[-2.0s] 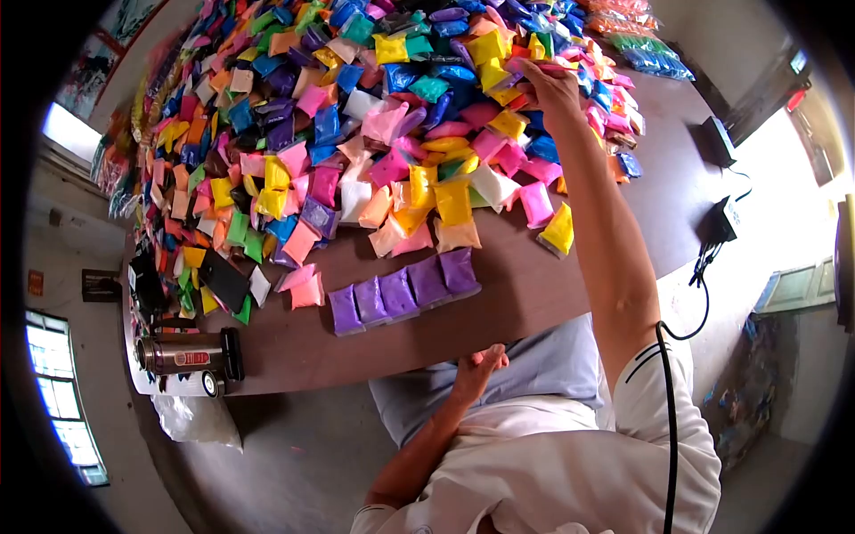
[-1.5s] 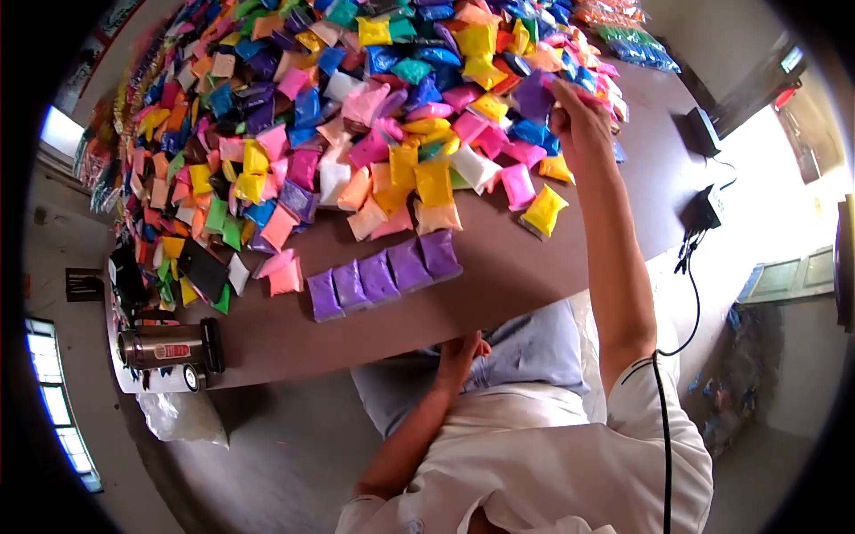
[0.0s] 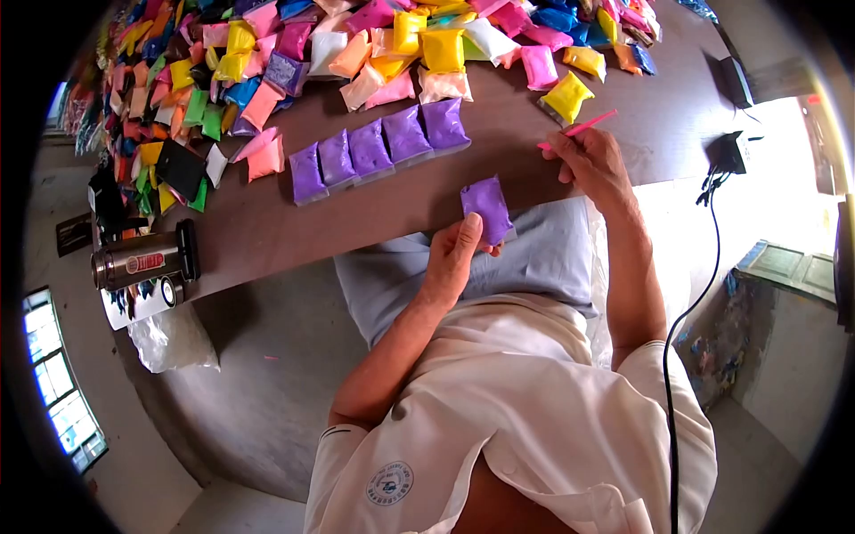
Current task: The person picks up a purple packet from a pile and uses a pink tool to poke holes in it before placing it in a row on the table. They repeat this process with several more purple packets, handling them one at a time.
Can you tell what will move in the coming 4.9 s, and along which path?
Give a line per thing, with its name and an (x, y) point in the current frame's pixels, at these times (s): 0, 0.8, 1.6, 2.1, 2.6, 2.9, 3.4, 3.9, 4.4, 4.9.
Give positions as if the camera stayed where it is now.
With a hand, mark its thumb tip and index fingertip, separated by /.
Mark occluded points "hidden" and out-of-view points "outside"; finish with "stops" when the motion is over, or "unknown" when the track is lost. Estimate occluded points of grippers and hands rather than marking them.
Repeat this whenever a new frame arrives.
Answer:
purple clay packet: (486, 210) (495, 218) (526, 280) (522, 293) (519, 303) (509, 298) (514, 299) (498, 291) (516, 310) (507, 308)
thin pink plastic tool: (578, 129) (535, 128) stops
left hand: (472, 213)/(499, 235) (493, 230)/(510, 246) (524, 297)/(523, 301) (515, 303)/(521, 305) (492, 289)/(508, 289) (481, 284)/(500, 277) (493, 293)/(512, 288) (492, 296)/(505, 284) (515, 317)/(515, 300) (520, 313)/(519, 300)
right hand: (552, 133)/(552, 143) (497, 214)/(496, 209) (523, 274)/(514, 266) (529, 282)/(513, 285) (516, 287)/(500, 292) (546, 298)/(513, 275) (547, 280)/(524, 262) (532, 295)/(521, 282) (549, 314)/(545, 313) (536, 309)/(536, 299)

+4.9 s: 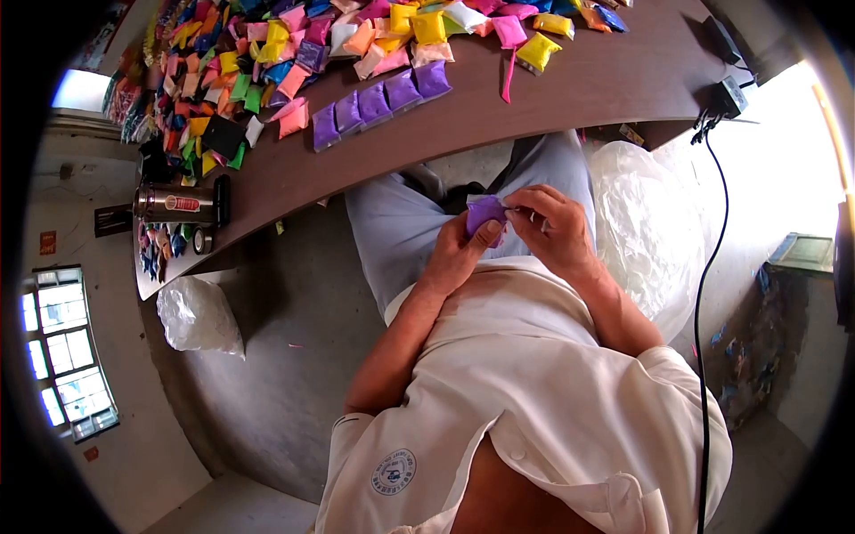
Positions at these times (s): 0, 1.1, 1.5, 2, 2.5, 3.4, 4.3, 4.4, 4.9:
left hand: (499, 220)/(503, 219) (506, 229)/(502, 227) (505, 226)/(499, 223) (505, 226)/(498, 225) (507, 227)/(503, 224) (511, 231)/(507, 229) stops
right hand: (513, 214)/(510, 201) (514, 217)/(517, 211) (511, 215)/(510, 202) (515, 213)/(511, 206) (512, 217)/(512, 205) (520, 212)/(517, 203) (518, 220)/(513, 205) (518, 219)/(513, 205) (516, 231)/(515, 214)

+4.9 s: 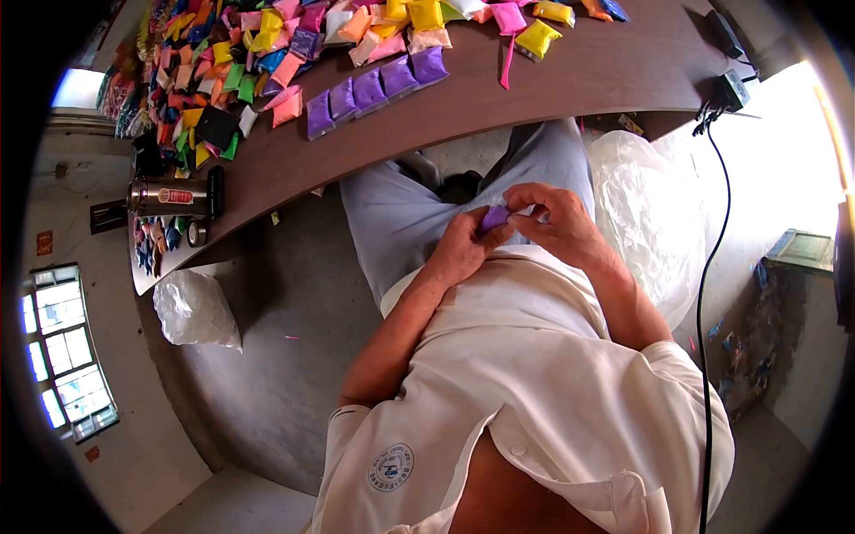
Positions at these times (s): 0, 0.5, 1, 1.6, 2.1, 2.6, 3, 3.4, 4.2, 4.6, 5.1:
left hand: (510, 226)/(506, 223) (513, 222)/(507, 222) (513, 229)/(506, 228) (508, 219)/(501, 217) (511, 219)/(503, 219) (514, 221)/(507, 221) (519, 226)/(506, 236) (518, 223)/(506, 237) (516, 227)/(511, 229) (512, 225)/(507, 223) (506, 215)/(500, 205)
right hand: (515, 219)/(513, 202) (517, 213)/(517, 196) (521, 223)/(517, 206) (520, 221)/(519, 209) (516, 215)/(514, 202) (514, 216)/(508, 201) (515, 220)/(510, 207) (513, 218)/(506, 202) (550, 186)/(538, 179) (525, 214)/(521, 196) (527, 219)/(528, 203)

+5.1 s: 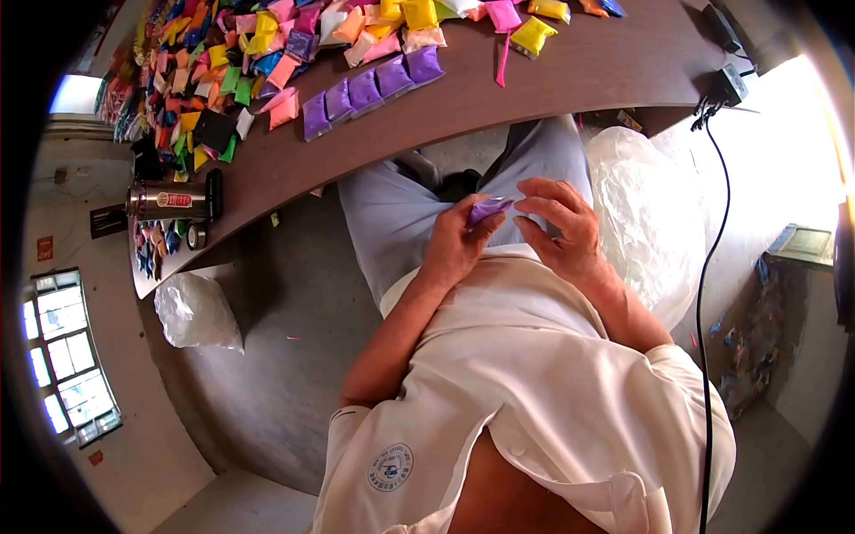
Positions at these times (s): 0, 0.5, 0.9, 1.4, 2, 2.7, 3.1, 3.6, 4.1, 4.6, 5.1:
purple clay packet: (488, 210) (490, 215) (492, 214) (486, 205) (492, 207) (497, 211) (505, 218) (496, 220) (491, 211) (489, 208) (493, 217)
left hand: (503, 214)/(497, 203) (507, 217)/(502, 203) (503, 222)/(498, 204) (497, 204)/(487, 191) (497, 211)/(495, 191) (503, 215)/(500, 195) (483, 208)/(502, 200) (495, 217)/(502, 206) (490, 205)/(494, 198) (491, 208)/(497, 202) (502, 217)/(505, 211)
right hand: (524, 217)/(525, 201) (518, 215)/(516, 198) (514, 219)/(520, 208) (525, 192)/(520, 213) (523, 194)/(519, 209) (524, 199)/(525, 214) (533, 202)/(535, 213) (525, 204)/(520, 206) (528, 206)/(520, 200) (518, 210)/(512, 197) (512, 210)/(508, 199)

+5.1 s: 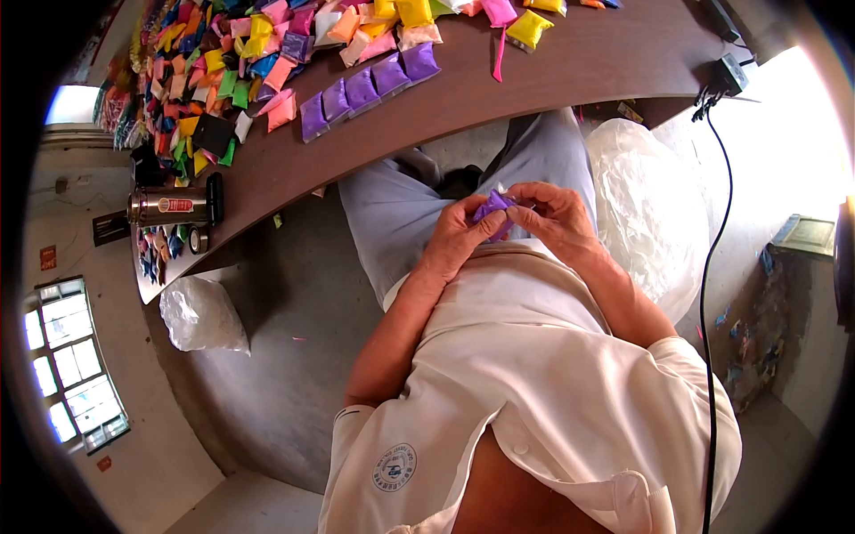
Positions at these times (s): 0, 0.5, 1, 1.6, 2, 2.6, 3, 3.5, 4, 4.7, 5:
purple clay packet: (493, 214) (499, 215) (501, 223) (502, 218) (499, 213) (499, 210) (499, 209) (495, 207) (503, 210) (507, 205) (508, 196)
right hand: (513, 205)/(508, 195) (515, 209)/(508, 193) (515, 211)/(509, 200) (521, 207)/(520, 198) (521, 208)/(522, 197) (525, 208)/(527, 193) (522, 207)/(520, 193) (520, 198)/(520, 191) (521, 185)/(518, 192) (514, 173)/(511, 177) (520, 165)/(519, 171)

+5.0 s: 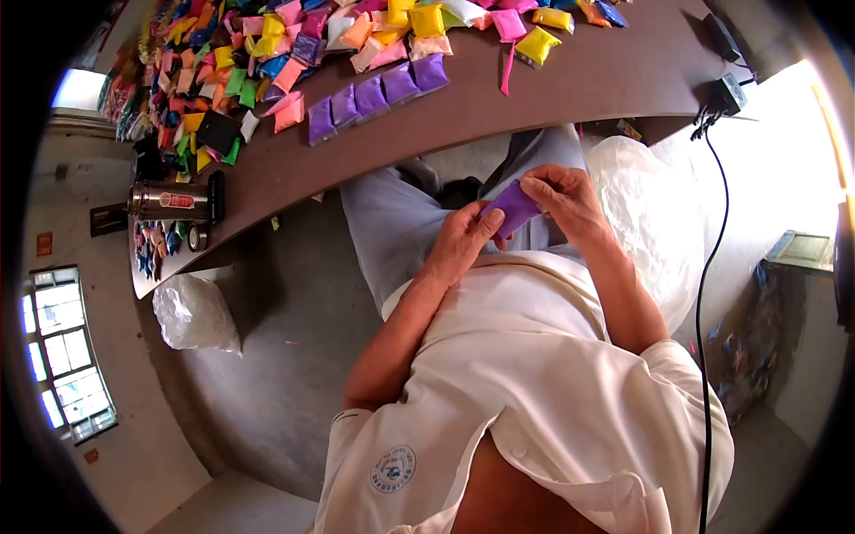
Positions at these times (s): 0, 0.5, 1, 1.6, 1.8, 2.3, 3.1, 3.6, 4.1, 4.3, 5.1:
purple clay packet: (512, 208) (506, 138) (463, 119) (454, 119) (456, 119) (455, 118) (454, 122) stops
thin pink plastic tool: (508, 68) (508, 68) (508, 68) (508, 68) (508, 68) (501, 61) (493, 119) (497, 111) (489, 106) (501, 92) (487, 80)
left hand: (502, 210)/(505, 216) (481, 197)/(492, 212) (458, 144)/(475, 159) (443, 134)/(464, 152) (446, 135)/(462, 157) (454, 131)/(471, 148) (451, 133)/(469, 150) (451, 131)/(469, 152) (453, 132)/(470, 156) (451, 137)/(469, 158) (449, 138)/(464, 164)
right hand: (526, 179)/(523, 185) (538, 141)/(533, 145) (488, 133)/(485, 138) (493, 130)/(490, 142) (524, 81)/(531, 88) (506, 68)/(520, 68) (474, 123)/(478, 124) (485, 106)/(490, 105) (470, 107)/(474, 106) (481, 95)/(484, 93) (465, 88)/(473, 84)

